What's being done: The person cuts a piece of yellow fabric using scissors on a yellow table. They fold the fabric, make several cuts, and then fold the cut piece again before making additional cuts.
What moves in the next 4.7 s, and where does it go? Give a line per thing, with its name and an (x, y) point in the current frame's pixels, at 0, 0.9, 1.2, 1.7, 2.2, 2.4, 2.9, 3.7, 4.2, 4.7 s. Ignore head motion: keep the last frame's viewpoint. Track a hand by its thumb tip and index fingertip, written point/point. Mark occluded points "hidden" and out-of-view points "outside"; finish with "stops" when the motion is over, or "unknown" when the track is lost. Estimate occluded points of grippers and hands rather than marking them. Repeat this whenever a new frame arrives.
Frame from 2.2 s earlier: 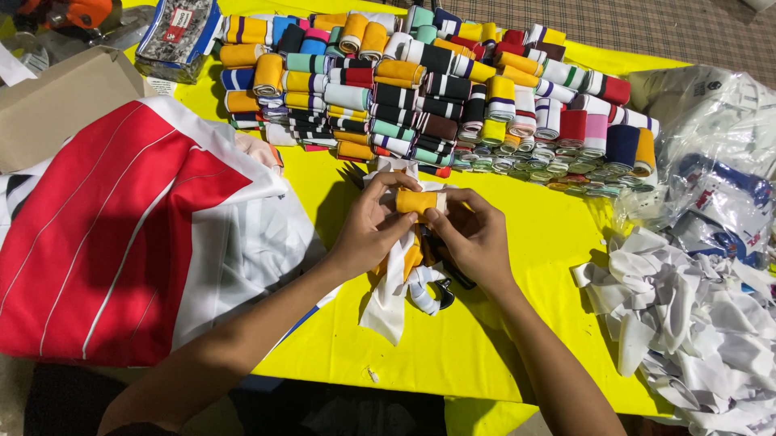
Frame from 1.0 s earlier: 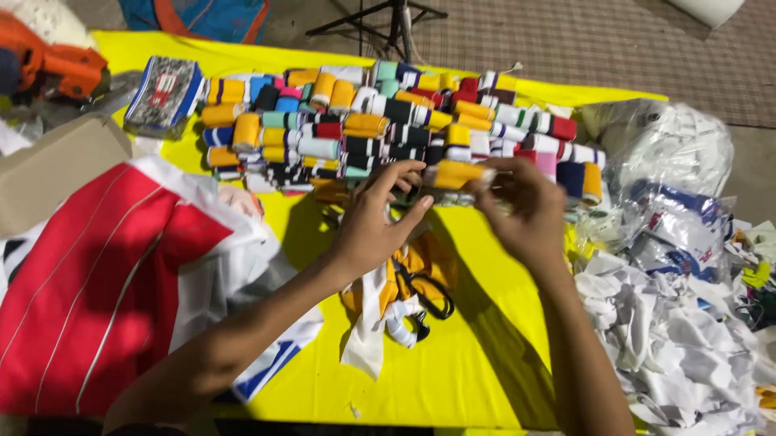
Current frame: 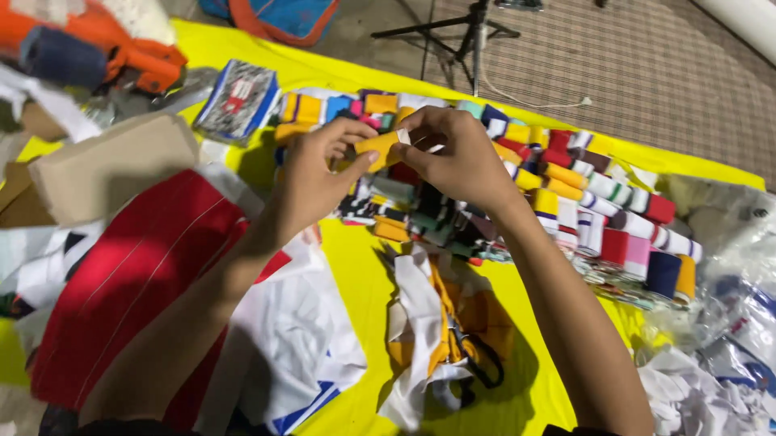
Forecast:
small yellow fabric roll: (381, 149) (423, 154) (428, 161) (426, 160) (428, 160) (438, 167) (452, 182) stops
large black scissors with cloth-wrapped handle: (452, 327) (452, 327) (452, 327) (452, 327) (452, 327) (452, 327) (452, 327) (496, 367) (495, 367) (534, 371)
yellow fabric piece with white edges: (439, 321) (439, 321) (439, 321) (439, 321) (439, 321) (439, 321) (499, 368) (478, 360) (486, 389) (470, 374)
left hand: (377, 156)/(377, 132) (408, 164)/(420, 142) (417, 175)/(424, 161) (407, 187)/(420, 165) (403, 189)/(421, 169) (406, 186)/(433, 158) (477, 300)/(475, 271) (431, 308)/(432, 305) (453, 343)/(455, 332) (401, 298)/(409, 298)
right hand: (396, 154)/(397, 137) (436, 154)/(441, 144) (440, 170)/(449, 149) (436, 169)/(437, 159) (441, 180)/(441, 170) (443, 183)/(447, 167) (492, 310)/(505, 300) (501, 308)/(515, 306) (472, 354)/(492, 320) (503, 347)/(527, 339)

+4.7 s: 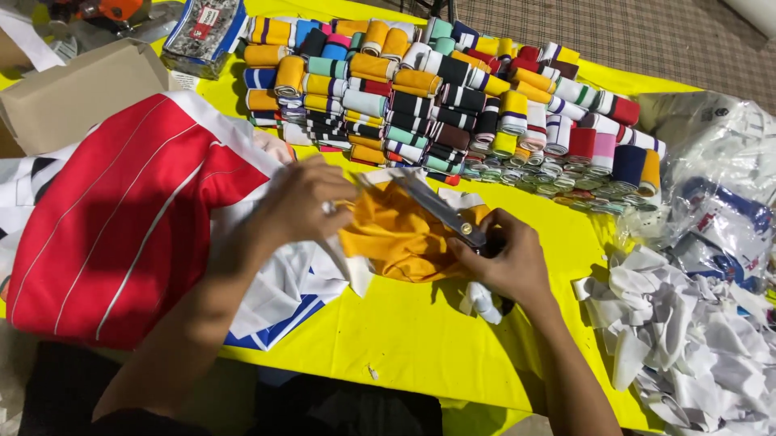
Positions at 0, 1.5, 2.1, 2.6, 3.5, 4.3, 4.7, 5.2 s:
large black scissors with cloth-wrapped handle: (461, 226) (483, 210) (468, 217) (467, 236) (462, 227) stops
yellow fabric piece with white edges: (398, 236) (368, 194) (349, 179) (342, 175) (396, 228) (365, 228) (365, 213) (368, 204)
left hand: (347, 207)/(356, 207) (336, 163)/(345, 172) (314, 143)/(323, 134) (312, 146)/(323, 144) (409, 283)/(419, 204) (419, 269)/(427, 230) (413, 268)/(402, 251) (413, 250)/(384, 220)
right hand: (453, 246)/(477, 239) (466, 230)/(484, 241) (462, 234)/(478, 240) (454, 252)/(484, 225) (482, 269)/(476, 261) (436, 284)/(439, 260) (456, 236)/(465, 227) (458, 248)/(464, 244)

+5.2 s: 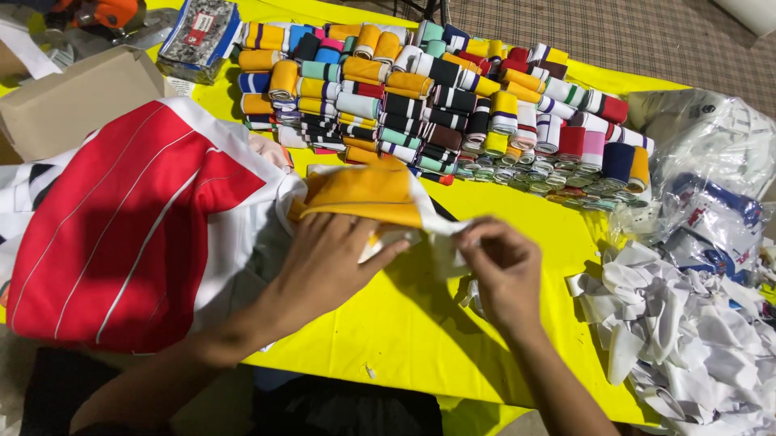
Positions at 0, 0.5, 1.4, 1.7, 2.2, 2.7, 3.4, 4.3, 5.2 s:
large black scissors with cloth-wrapped handle: (458, 225) (458, 225) (458, 225) (458, 225) (458, 225) (477, 215) (406, 209) (420, 215) (419, 255)
yellow fabric piece with white edges: (364, 203) (361, 222) (379, 228) (373, 218) (367, 197) (360, 190) (343, 211) (349, 209) (353, 190)
left hand: (409, 248)/(381, 219) (391, 254)/(380, 230) (437, 306)/(432, 221) (438, 236)/(449, 204) (393, 188)/(398, 166) (364, 180)/(366, 155) (403, 201)/(417, 208) (398, 191)/(413, 199) (364, 164)/(358, 131)
right hand: (453, 246)/(460, 241) (424, 243)/(419, 259) (469, 193)/(454, 211) (479, 196)/(471, 191) (451, 240)/(470, 218) (488, 237)/(492, 221) (415, 233)/(433, 214) (423, 267)/(435, 237) (453, 326)/(451, 325)

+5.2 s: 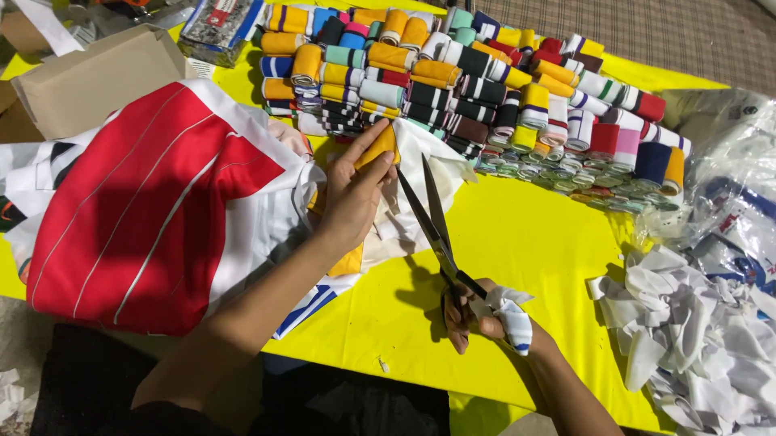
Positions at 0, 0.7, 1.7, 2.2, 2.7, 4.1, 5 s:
left hand: (389, 155)/(384, 121) (411, 178)/(404, 130) (415, 181)/(397, 126) (425, 194)/(408, 134) (425, 197)/(408, 134) (430, 202)/(406, 127) (431, 207)/(404, 133)
right hand: (476, 326)/(470, 324) (438, 317)/(446, 310) (440, 314)/(450, 311) (437, 308)/(449, 306) (437, 306)/(449, 306) (443, 306)/(457, 308) (444, 303)/(458, 309)

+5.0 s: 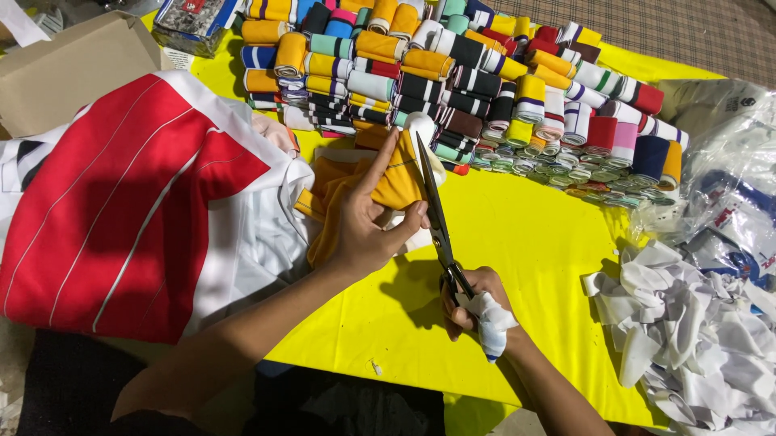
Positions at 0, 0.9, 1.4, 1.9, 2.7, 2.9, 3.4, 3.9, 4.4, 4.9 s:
large black scissors with cloth-wrapped handle: (443, 245) (442, 243) (444, 241) (451, 251) (449, 248) (448, 248) (501, 234) (397, 199) (496, 194) (543, 195)
yellow fabric piece with white edges: (376, 185) (377, 186) (378, 186) (377, 175) (373, 192) (373, 191) (371, 193) (356, 248) (412, 248) (438, 267)
left hand: (424, 211)/(394, 133) (427, 219)/(393, 135) (418, 204)/(396, 131) (400, 178)/(387, 116) (389, 204)/(414, 140) (389, 204)/(413, 139) (399, 202)/(410, 170) (379, 296)/(377, 287) (383, 211)/(377, 195) (443, 237)/(455, 235)
right hand: (437, 308)/(452, 312) (445, 306)/(458, 312) (441, 301)/(454, 311) (457, 304)/(474, 323) (462, 321)/(480, 325) (464, 321)/(481, 323) (484, 278)/(486, 285) (411, 249)/(422, 247) (489, 259)/(496, 259) (491, 254)/(509, 262)

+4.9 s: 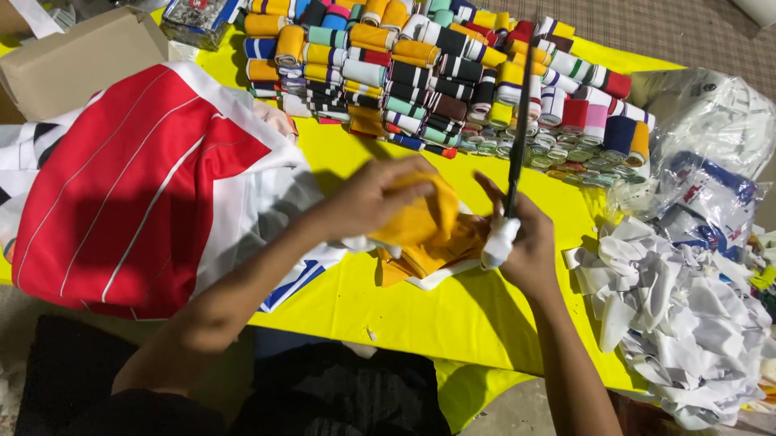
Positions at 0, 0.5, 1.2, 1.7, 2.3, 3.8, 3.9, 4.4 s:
large black scissors with cloth-wrapped handle: (517, 157) (546, 122) (439, 165) (545, 100) (519, 130) (484, 161) (489, 158) (449, 186)
yellow fabric piece with white edges: (424, 224) (423, 188) (386, 190) (406, 207) (404, 171) (398, 181) stops
left hand: (427, 193)/(439, 192) (354, 165)/(365, 131) (382, 150)/(414, 153) (368, 183)/(397, 191) (383, 150)/(407, 175) (410, 183)/(404, 160) (424, 210)/(407, 157) (409, 244)/(394, 151)
right hand: (472, 214)/(489, 220) (485, 187)/(499, 186) (429, 224)/(434, 219) (483, 139)/(499, 143) (468, 182)/(481, 175) (452, 205)/(462, 207) (451, 204)/(462, 207) (434, 238)/(443, 236)

